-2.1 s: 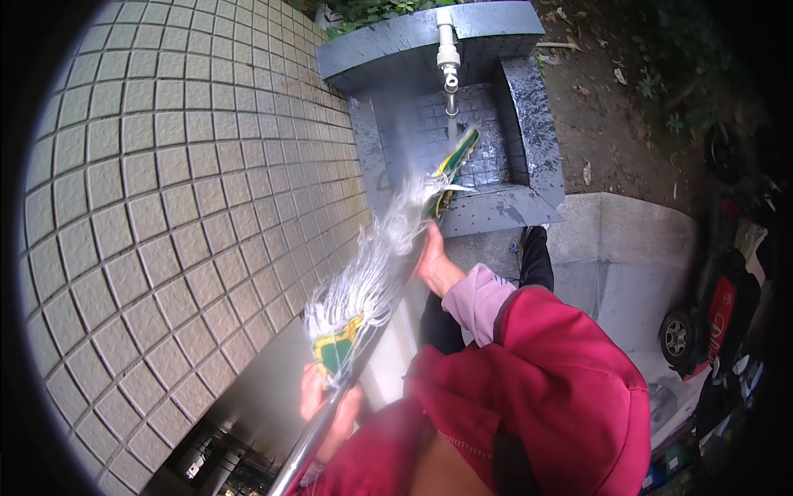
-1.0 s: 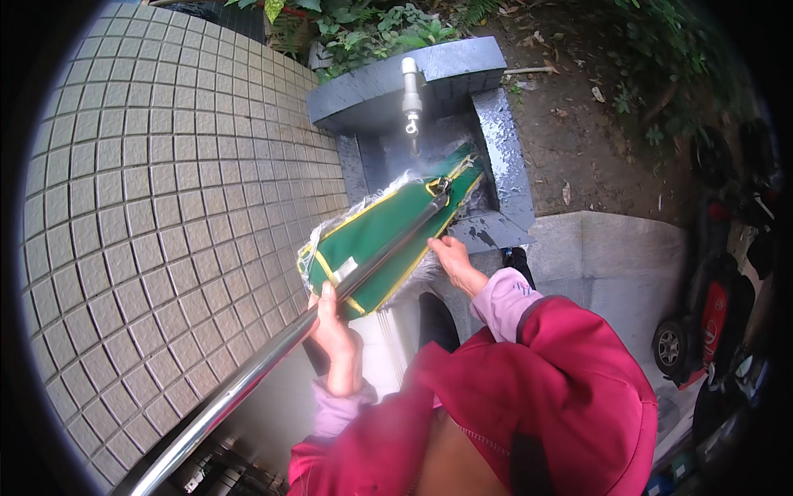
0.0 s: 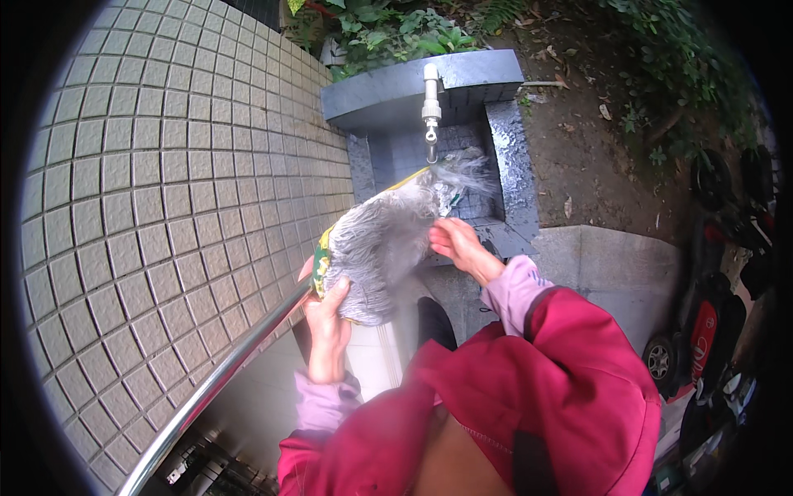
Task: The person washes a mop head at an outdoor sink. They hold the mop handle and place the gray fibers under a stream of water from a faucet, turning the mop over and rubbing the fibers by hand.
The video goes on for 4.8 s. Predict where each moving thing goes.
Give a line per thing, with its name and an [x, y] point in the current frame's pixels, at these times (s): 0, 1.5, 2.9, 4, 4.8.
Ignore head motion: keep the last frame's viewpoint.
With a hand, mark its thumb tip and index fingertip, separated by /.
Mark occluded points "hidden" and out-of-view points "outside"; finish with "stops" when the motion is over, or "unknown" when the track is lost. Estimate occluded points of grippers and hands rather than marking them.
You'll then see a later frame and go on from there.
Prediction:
flat mop with green-backed gray fiber head and metal handle: [387, 238] [402, 276] [404, 231] [373, 305] [393, 263]
left hand: [347, 283]/[322, 254] [364, 356]/[352, 339] [362, 293]/[348, 269] [324, 399]/[313, 374] [341, 369]/[324, 354]
right hand: [439, 220]/[436, 224] [434, 235]/[427, 245] [439, 199]/[428, 203] [407, 274]/[399, 282] [430, 232]/[420, 238]

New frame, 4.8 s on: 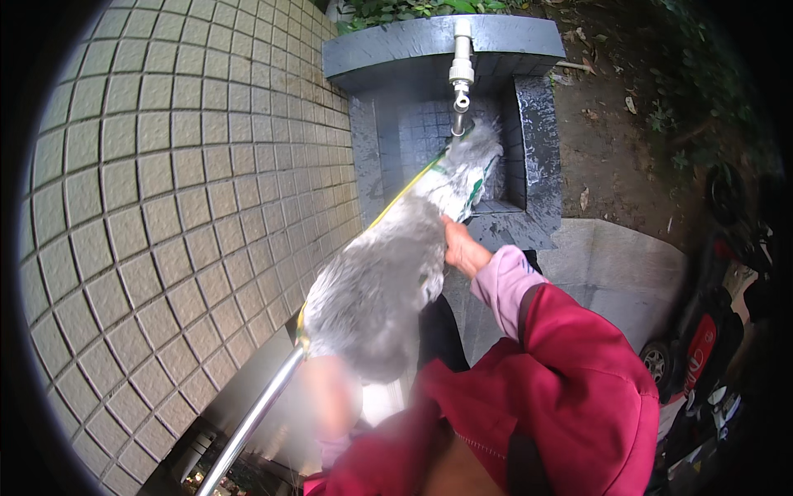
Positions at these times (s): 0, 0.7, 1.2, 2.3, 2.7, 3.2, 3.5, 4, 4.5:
flat mop with green-backed gray fiber head and metal handle: [396, 252] [412, 246] [383, 290] [406, 233] [414, 227] [380, 288] [359, 312] [355, 322] [418, 225]
left hand: [334, 377]/[314, 357] [366, 353]/[350, 330] [330, 393]/[319, 364] [351, 336]/[336, 304] [366, 323]/[351, 294] [329, 397]/[318, 365] [299, 428]/[286, 395] [312, 430]/[294, 405] [374, 323]/[357, 288]
right hand: [440, 216]/[427, 222] [443, 210]/[436, 216] [422, 252]/[413, 260] [443, 199]/[433, 205] [447, 196]/[438, 200] [420, 257]/[411, 263] [395, 285]/[394, 291] [389, 302]/[389, 304] [452, 189]/[443, 195]

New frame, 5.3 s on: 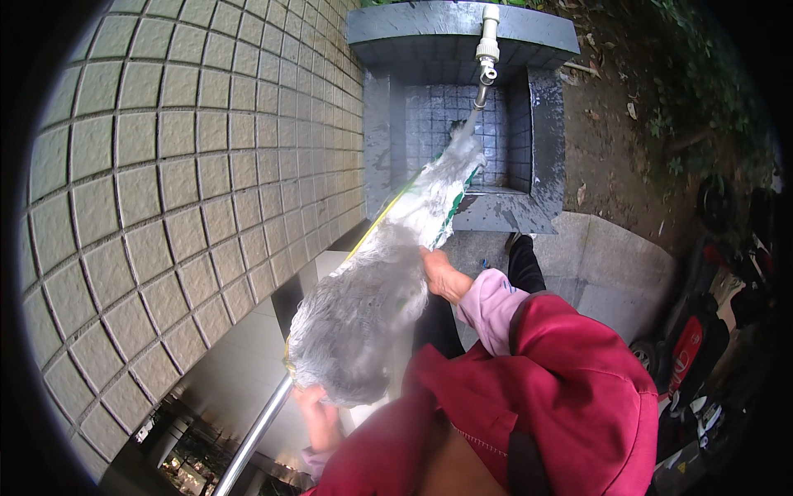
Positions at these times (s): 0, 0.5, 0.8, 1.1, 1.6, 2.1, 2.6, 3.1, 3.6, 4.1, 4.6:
flat mop with green-backed gray fiber head and metal handle: [378, 275] [341, 311] [406, 228] [449, 168] [424, 153] [516, 166] [425, 203] [464, 214] [461, 241] [413, 252] [458, 247]
left hand: [321, 389]/[308, 354] [272, 429]/[259, 400] [344, 334]/[340, 312] [419, 244]/[405, 211] [370, 252]/[358, 204] [498, 254]/[517, 211] [395, 302]/[396, 270] [434, 320]/[445, 294] [430, 348]/[445, 328] [387, 371]/[384, 347] [409, 365]/[414, 343]
right hand: [419, 247]/[414, 252] [380, 297]/[384, 300] [442, 197]/[436, 201] [507, 163]/[504, 165] [425, 162]/[414, 167] [529, 169]/[499, 173] [442, 182]/[431, 185] [477, 197]/[460, 201] [473, 219]/[449, 222] [424, 224]/[406, 231] [469, 224]/[452, 228]

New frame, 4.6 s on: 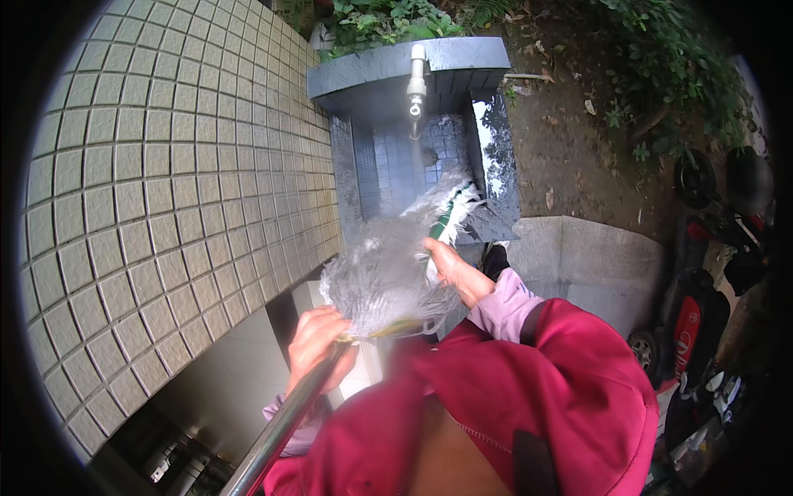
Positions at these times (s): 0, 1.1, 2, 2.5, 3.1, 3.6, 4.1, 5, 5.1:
flat mop with green-backed gray fiber head and metal handle: [394, 258] [373, 225] [321, 222] [305, 218] [300, 230] [370, 201] [367, 236] [289, 330] [289, 325]
left hand: [351, 345]/[346, 324] [310, 276]/[304, 265] [339, 303]/[298, 283] [310, 307]/[272, 288] [303, 315]/[265, 296] [365, 290]/[334, 266] [342, 330]/[330, 308] [254, 495]/[201, 457] [251, 493]/[199, 450]
right hand: [414, 241]/[402, 246] [423, 213]/[425, 219] [364, 204]/[356, 207] [344, 206]/[344, 209] [345, 210]/[340, 212] [402, 187]/[393, 189] [394, 213]/[386, 216] [327, 298]/[310, 298] [329, 294]/[312, 296]

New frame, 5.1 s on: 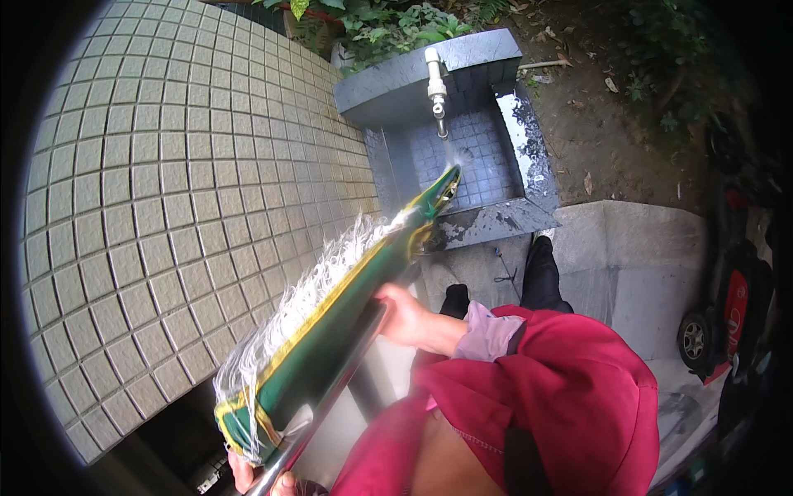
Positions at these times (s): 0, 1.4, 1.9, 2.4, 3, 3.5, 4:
flat mop with green-backed gray fiber head and metal handle: [335, 316] [405, 217] [433, 187] [434, 237] [395, 301] [378, 328] [427, 252]
left hand: [285, 477]/[239, 434] [355, 277]/[337, 268] [402, 222]/[354, 212] [418, 320]/[378, 297] [334, 412]/[317, 386] [312, 441]/[303, 417] [371, 353]/[367, 329]
right hand: [375, 290]/[359, 293] [400, 189]/[399, 199] [477, 177]/[477, 176] [457, 197]/[455, 207] [425, 269]/[426, 275] [405, 311]/[404, 315] [456, 215]/[452, 221]

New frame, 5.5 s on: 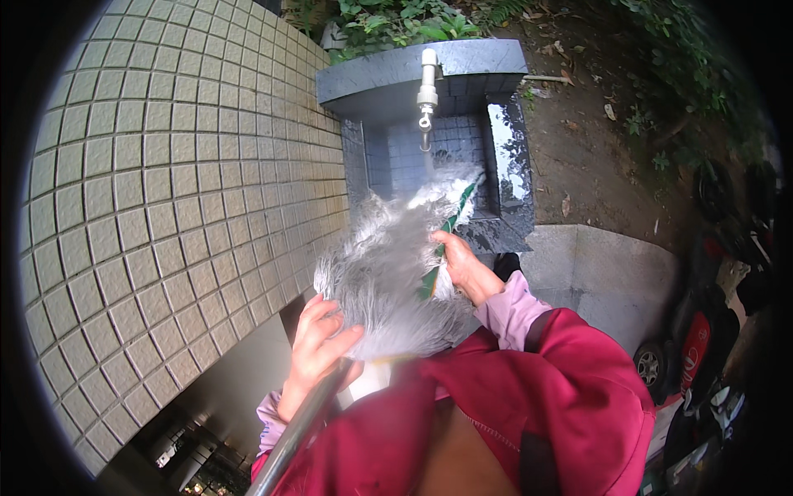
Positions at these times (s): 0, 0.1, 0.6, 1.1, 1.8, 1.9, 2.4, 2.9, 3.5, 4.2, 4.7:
flat mop with green-backed gray fiber head and metal handle: [396, 260] [404, 259] [373, 282] [364, 289] [361, 292] [362, 292] [386, 285] [389, 272] [401, 225] [370, 299] [317, 362]
left hand: [358, 352]/[355, 330] [360, 346]/[356, 324] [339, 368]/[339, 349] [325, 370]/[317, 350] [328, 377]/[322, 357] [331, 378]/[326, 358] [338, 372]/[325, 347] [349, 369]/[333, 344] [333, 282]/[320, 276] [342, 410]/[302, 390] outside/[220, 475]
right hand: [430, 235]/[419, 235] [437, 232]/[426, 233] [399, 252]/[390, 253] [390, 253]/[385, 256] [391, 258]/[387, 261] [391, 259]/[386, 262] [418, 251]/[409, 254] [415, 235]/[408, 242] [454, 219]/[451, 219] [408, 255]/[393, 259] [353, 314]/[340, 317]

